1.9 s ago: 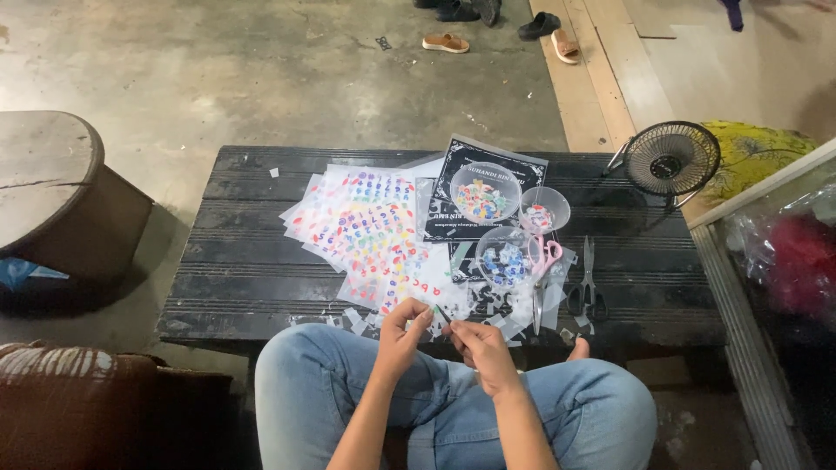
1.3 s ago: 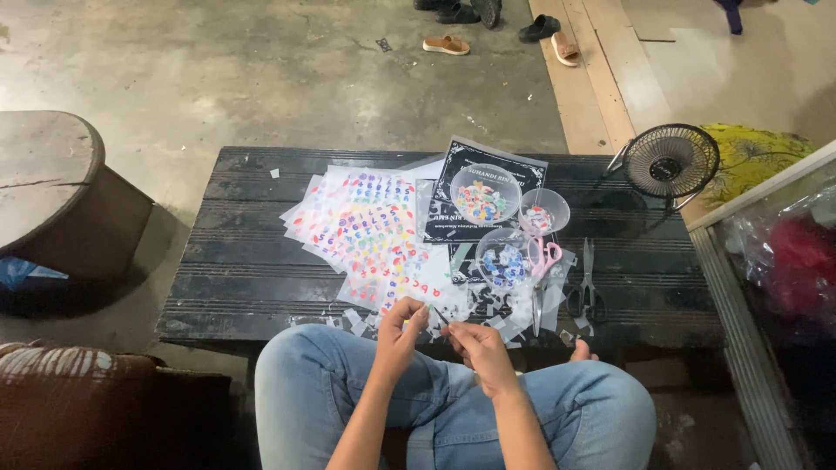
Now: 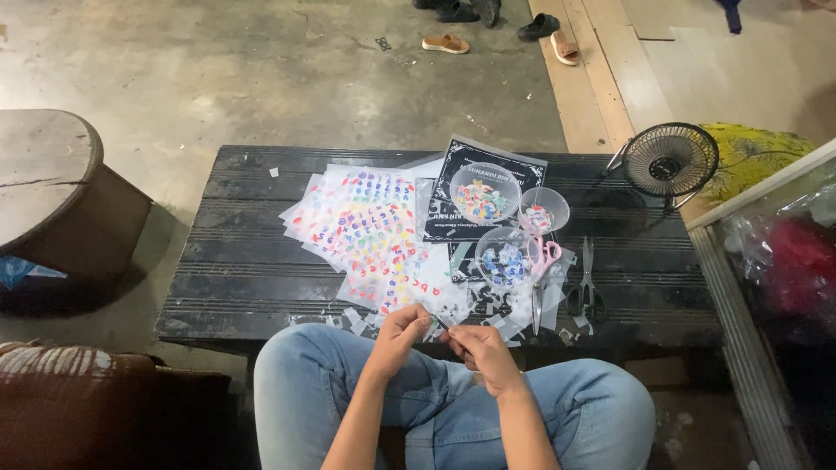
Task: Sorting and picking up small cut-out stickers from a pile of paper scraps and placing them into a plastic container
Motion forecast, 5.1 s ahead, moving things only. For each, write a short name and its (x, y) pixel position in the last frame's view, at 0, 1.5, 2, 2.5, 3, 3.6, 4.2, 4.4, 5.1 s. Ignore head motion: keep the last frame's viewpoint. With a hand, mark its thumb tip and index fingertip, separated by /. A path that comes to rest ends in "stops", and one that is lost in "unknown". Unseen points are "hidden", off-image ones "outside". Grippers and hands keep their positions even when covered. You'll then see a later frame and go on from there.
small black thread snips: (444, 326) (459, 316) (459, 317) (454, 324) (474, 310) (450, 315) (439, 316) stops
small green cut-out sticker: (432, 317) (446, 313) (446, 315) (445, 316) (451, 322) (429, 304) stops
left hand: (428, 317)/(421, 333) (439, 316)/(441, 321) (442, 320)/(443, 325) (440, 317)/(442, 324) (444, 320)/(443, 328) (422, 306)/(426, 306) (422, 306)/(427, 306) (423, 305)/(428, 307) (428, 307)/(434, 310)
right hand: (452, 329)/(439, 341) (451, 325)/(447, 328) (449, 325)/(453, 339) (447, 333)/(460, 348) (464, 317)/(468, 333) (456, 319)/(437, 313) (446, 323)/(430, 317) (446, 324)/(430, 317) (447, 321)/(433, 327)

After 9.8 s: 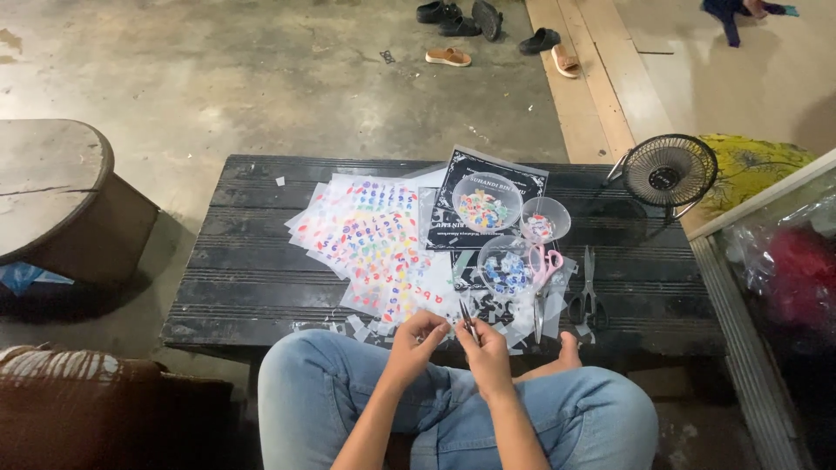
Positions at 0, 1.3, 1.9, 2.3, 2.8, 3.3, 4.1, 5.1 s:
small black thread snips: (468, 320) (470, 313) (447, 321) stops
small green cut-out sticker: (451, 321) (448, 317) (431, 308) (434, 312) stops
left hand: (446, 323)/(447, 333) (437, 318)/(440, 325) (425, 312)/(429, 318) (427, 313)/(431, 321) stops
right hand: (460, 324)/(458, 340) (470, 320)/(454, 319) (454, 327)/(442, 323) stops

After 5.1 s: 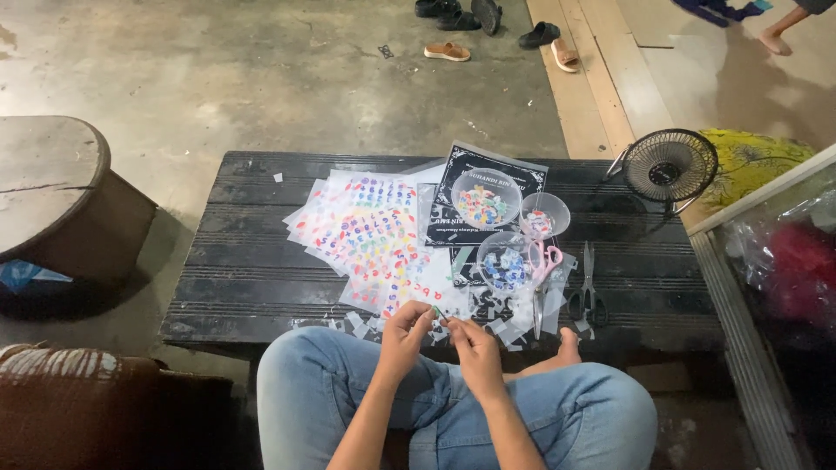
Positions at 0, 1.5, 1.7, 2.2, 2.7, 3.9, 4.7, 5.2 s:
small black thread snips: (444, 319) (446, 324) (446, 325) (446, 321) (447, 321) (468, 316) (466, 323) (476, 299)
small green cut-out sticker: (438, 312) (438, 315) (439, 317) (439, 313) (440, 313) (453, 318) (452, 335) hidden
left hand: (430, 311)/(436, 320) (432, 315)/(438, 322) (432, 315)/(438, 323) (434, 314)/(440, 319) (434, 313)/(440, 319) (444, 319)/(449, 322) (450, 337)/(451, 332) (438, 316)/(428, 320)
right hand: (453, 325)/(441, 320) (454, 327)/(448, 343) (454, 326)/(450, 346) (453, 325)/(440, 329) (451, 325)/(442, 341) (459, 323)/(454, 327) (454, 333)/(452, 338) (466, 309)/(475, 322)

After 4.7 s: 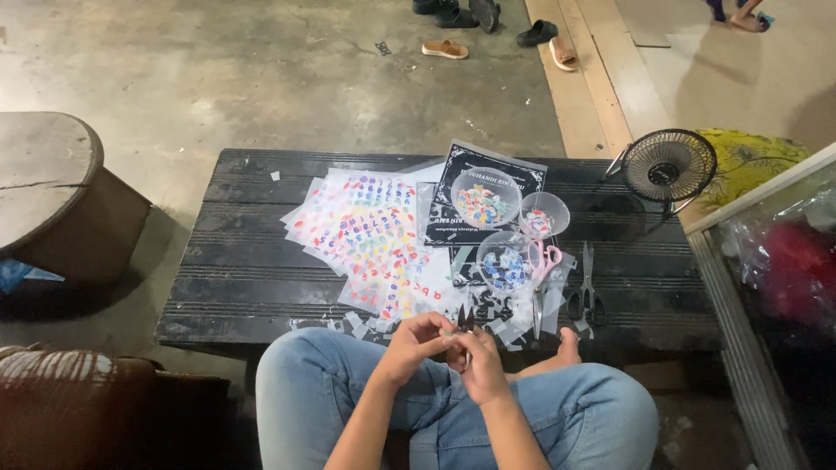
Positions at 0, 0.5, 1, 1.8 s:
small black thread snips: (466, 324) (477, 299) hidden hidden
left hand: (452, 338)/(452, 333) (439, 317)/(429, 321) (438, 307)/(437, 312) (441, 309)/(440, 313)
right hand: (454, 334)/(453, 339) (467, 310)/(476, 323) (507, 211)/(507, 220) (507, 206)/(517, 207)

